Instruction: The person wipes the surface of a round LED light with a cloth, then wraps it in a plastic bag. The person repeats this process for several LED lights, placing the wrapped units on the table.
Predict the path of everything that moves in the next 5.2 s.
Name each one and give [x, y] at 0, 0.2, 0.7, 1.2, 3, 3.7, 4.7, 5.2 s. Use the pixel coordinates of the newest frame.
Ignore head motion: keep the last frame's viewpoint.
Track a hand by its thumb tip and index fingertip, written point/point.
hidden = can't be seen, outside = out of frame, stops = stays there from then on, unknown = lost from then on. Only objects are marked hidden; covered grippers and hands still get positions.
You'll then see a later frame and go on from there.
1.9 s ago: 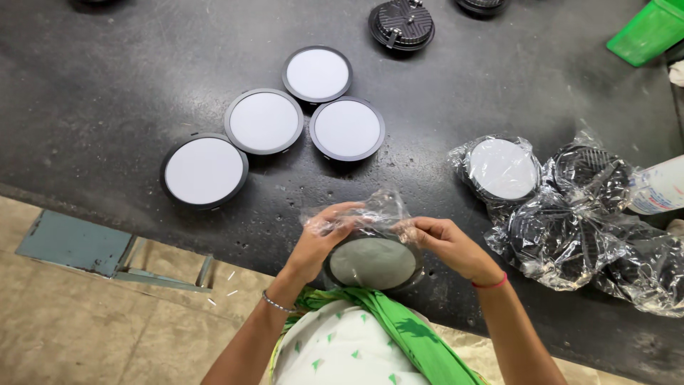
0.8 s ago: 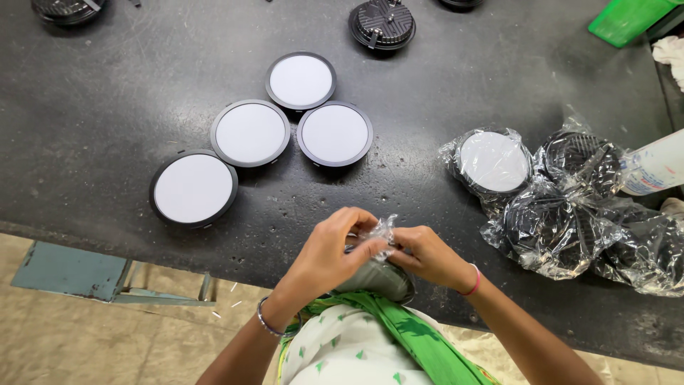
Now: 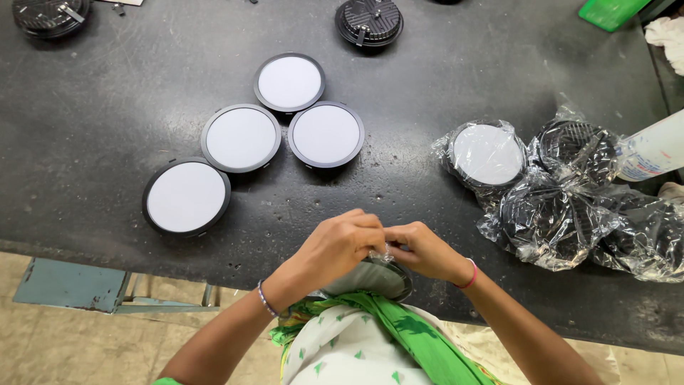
round LED light in clear plastic bag: [367, 277] [372, 276] [387, 258] [490, 145] stops
round black LED light with white face: [326, 135] [326, 135] [326, 135] [328, 137] hidden [321, 184] stops
clear plastic bag: hidden hidden hidden hidden hidden outside [435, 361] [422, 284]
left hand: [373, 250]/[383, 247] [365, 263]/[381, 250] [360, 236]/[368, 219] [317, 162]/[298, 155] unknown
right hand: [385, 251]/[377, 242] [393, 251]/[375, 240] [405, 258]/[391, 234] [485, 180]/[487, 153] [582, 370]/[592, 362] [559, 378]/[559, 356] [392, 321]/[416, 268] [413, 307]/[407, 263]

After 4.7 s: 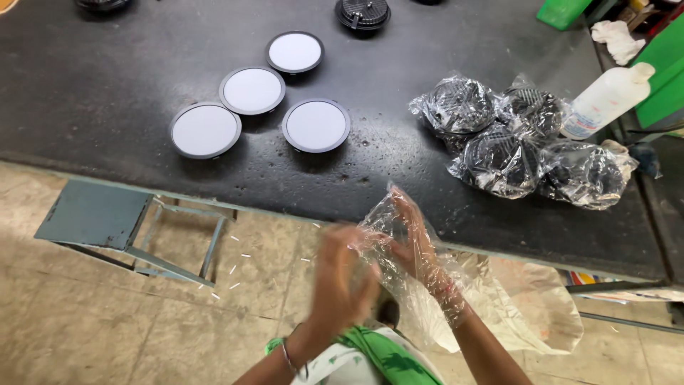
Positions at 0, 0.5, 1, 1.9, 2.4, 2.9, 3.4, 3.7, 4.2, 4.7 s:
round black LED light with white face: [316, 126] [316, 126] [316, 126] [404, 127] [401, 206] [405, 193] [378, 182] [346, 167] [321, 151] [320, 139]
clear plastic bag: [404, 255] [400, 216] [323, 201] [304, 177] [338, 171] [339, 163] [352, 169] [355, 179] [332, 160] [330, 151]
left hand: [377, 274]/[375, 258] [348, 213]/[340, 212] [280, 231]/[261, 199] [257, 193]/[250, 162] [295, 175]/[300, 145] [298, 169]/[305, 134] [309, 171]/[317, 136] [317, 173]/[323, 142] [292, 152]/[280, 131] [336, 195]/[328, 143]
right hand: [371, 234]/[392, 189] [391, 233]/[386, 194] [387, 197]/[395, 153] [443, 126]/[442, 128] [443, 201]/[433, 204] [442, 190]/[431, 194] [419, 186]/[411, 190] [387, 182]/[382, 180] [365, 172]/[365, 162] [344, 171]/[352, 149]

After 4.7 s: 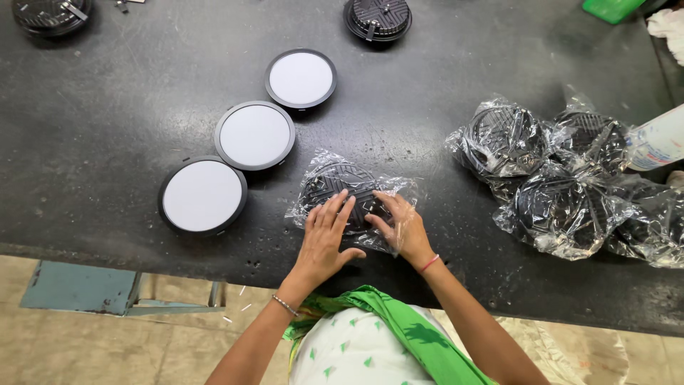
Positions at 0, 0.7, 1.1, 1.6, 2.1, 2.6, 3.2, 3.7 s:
round black LED light with white face: [344, 199] [391, 235] [424, 270] [435, 279] [434, 282] [437, 280] [438, 281] [445, 279]
clear plastic bag: [353, 201] [390, 215] [418, 255] [431, 266] [430, 269] [435, 271] [438, 273] [442, 273]
left hand: [363, 255]/[352, 198] [366, 211]/[363, 210] [407, 217]/[403, 217] [424, 237]/[425, 224] [410, 240]/[429, 235] [411, 244]/[427, 239] [423, 243]/[425, 239] [447, 253]/[439, 234]
right hand: [369, 221]/[376, 194] [443, 208]/[432, 198] [436, 238]/[420, 229] [435, 264]/[428, 252] [433, 261]/[431, 255] [433, 269]/[433, 259] [430, 270]/[427, 255] [429, 254]/[422, 243]

